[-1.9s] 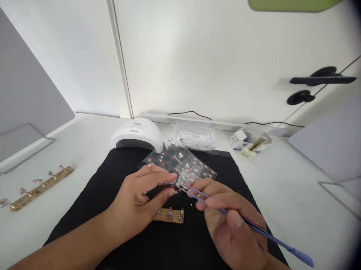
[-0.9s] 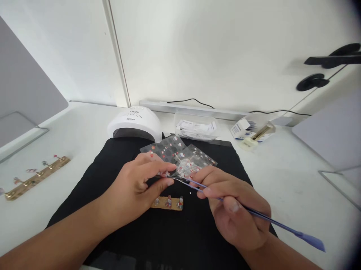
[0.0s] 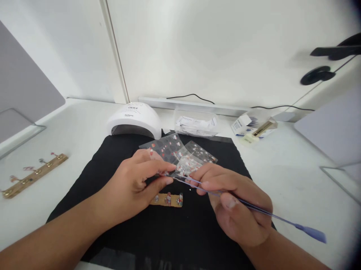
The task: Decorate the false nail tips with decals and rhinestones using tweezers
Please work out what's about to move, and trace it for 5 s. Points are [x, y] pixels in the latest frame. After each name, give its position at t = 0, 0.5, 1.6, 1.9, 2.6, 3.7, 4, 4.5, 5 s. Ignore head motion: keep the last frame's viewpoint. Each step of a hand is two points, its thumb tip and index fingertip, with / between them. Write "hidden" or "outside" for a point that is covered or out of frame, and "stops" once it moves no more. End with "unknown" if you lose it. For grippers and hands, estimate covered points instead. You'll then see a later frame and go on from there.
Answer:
purple tweezers: [245, 205] [245, 202] [243, 202] [243, 200] [232, 189] [233, 189] [234, 188] [236, 188] [239, 187]
small white nail decal: hidden hidden hidden [173, 179] [170, 182] [169, 177] [170, 175] [172, 175] [173, 172]
left hand: [167, 174]/[174, 168] [167, 175]/[174, 170] [169, 175]/[177, 167] [166, 171]/[172, 160] [165, 179]/[169, 181] [166, 173]/[167, 177] [166, 172]/[169, 177] [165, 174]/[170, 175] [164, 181]/[170, 171]
right hand: [223, 197]/[204, 188] [223, 194]/[202, 191] [221, 191]/[203, 186] [219, 185]/[204, 181] [215, 178]/[201, 184] [220, 178]/[203, 181] [220, 176]/[204, 179] [221, 173]/[206, 178] [224, 172]/[208, 176]

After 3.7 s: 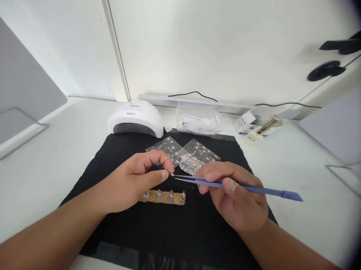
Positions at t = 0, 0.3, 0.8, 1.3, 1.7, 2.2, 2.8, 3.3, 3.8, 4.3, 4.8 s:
purple tweezers: [238, 187] [238, 186] [241, 186] [244, 185] [238, 183] [240, 183] [241, 184] [227, 185] [237, 173] [215, 181] [201, 193]
small white nail decal: [172, 175] [173, 173] [175, 173] [176, 170] [174, 171] [175, 172] [176, 172] [165, 178] [183, 166] [159, 180] [146, 190]
left hand: [168, 171]/[169, 175] [168, 170]/[172, 175] [168, 172]/[173, 174] [167, 180]/[173, 170] [166, 180]/[172, 171] [167, 181]/[173, 172] [164, 171]/[166, 162] [161, 165]/[163, 156] [152, 161]/[158, 163] [140, 177]/[145, 170] [143, 205]/[148, 190]
right hand: [224, 177]/[206, 179] [224, 174]/[207, 178] [226, 172]/[210, 176] [229, 170]/[212, 174] [225, 170]/[209, 175] [227, 170]/[214, 174] [228, 169]/[214, 173] [203, 171]/[195, 177] [214, 160]/[207, 165] [194, 170]/[186, 176] [178, 181]/[169, 186]

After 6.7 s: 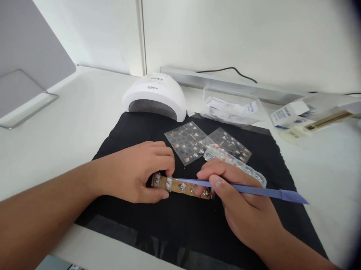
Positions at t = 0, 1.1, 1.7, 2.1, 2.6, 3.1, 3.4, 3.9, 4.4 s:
purple tweezers: [240, 189] [241, 187] [241, 186] [239, 185] [239, 184] [239, 183] [239, 183] [239, 182] [263, 182]
left hand: [164, 193]/[167, 182] [165, 191]/[168, 181] [166, 195]/[173, 180] [169, 190]/[169, 180] [170, 191]/[168, 182] [169, 191]/[169, 179] [167, 196]/[170, 186] [165, 179]/[169, 188] [165, 175]/[172, 187]
right hand: [207, 173]/[197, 179] [208, 172]/[199, 180] [207, 172]/[199, 181] [210, 172]/[201, 178] [210, 171]/[201, 178] [209, 170]/[200, 178] [208, 169]/[200, 177] [209, 169]/[200, 174] [237, 164]/[226, 170]

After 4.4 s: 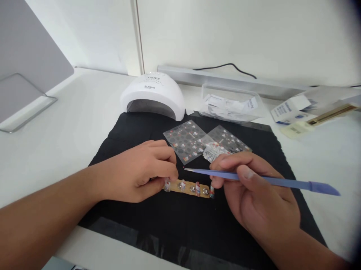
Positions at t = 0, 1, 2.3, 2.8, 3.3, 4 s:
purple tweezers: [261, 180] [268, 178] [271, 175] [275, 175] [279, 175] [280, 175]
left hand: [163, 175]/[170, 187] [166, 179]/[170, 188] [166, 180]/[168, 190] [165, 173]/[175, 185] [163, 177]/[170, 189] [177, 180]/[187, 192]
right hand: [234, 162]/[223, 169] [242, 158]/[232, 162] [250, 154]/[234, 159] [250, 153]/[237, 159] [255, 154]/[238, 159] [264, 159]/[244, 154]

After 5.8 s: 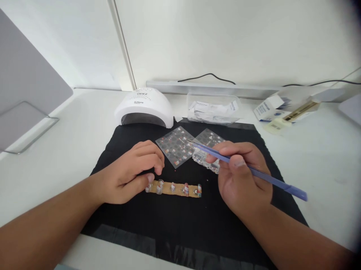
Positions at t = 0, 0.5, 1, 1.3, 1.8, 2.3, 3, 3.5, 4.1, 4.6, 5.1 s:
left hand: [152, 173]/[158, 178] [152, 175]/[158, 180] [151, 181]/[163, 190] [153, 181]/[166, 191] [152, 179]/[167, 189] [153, 182]/[162, 192] [148, 176]/[160, 183] [139, 180]/[150, 188] [144, 184]/[152, 190] [143, 179]/[151, 190] [142, 179]/[150, 191]

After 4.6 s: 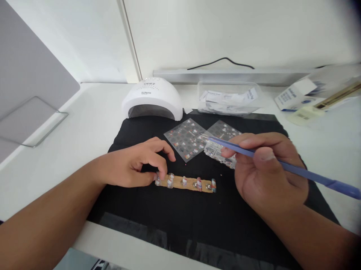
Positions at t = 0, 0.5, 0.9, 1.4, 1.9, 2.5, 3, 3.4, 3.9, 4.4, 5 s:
purple tweezers: [278, 164] [278, 163] [278, 163] [277, 163] [275, 163] [275, 159] [272, 157] [270, 158] [271, 159] [274, 160] [276, 158]
left hand: [153, 172]/[161, 183] [152, 173]/[161, 185] [154, 172]/[163, 183] [166, 172]/[175, 174] [180, 177]/[190, 185] [187, 179]/[190, 187] [187, 179]/[187, 185] [187, 178]/[187, 182] [187, 180]/[186, 184] [163, 141]/[165, 138] [154, 137]/[159, 130]
right hand: [256, 145]/[245, 146] [258, 145]/[245, 145] [261, 145]/[246, 146] [259, 147]/[242, 149] [255, 147]/[239, 148] [256, 142]/[240, 145] [253, 141]/[236, 143] [250, 142]/[233, 144] [252, 142]/[234, 142] [257, 143]/[242, 144] [262, 145]/[245, 144]

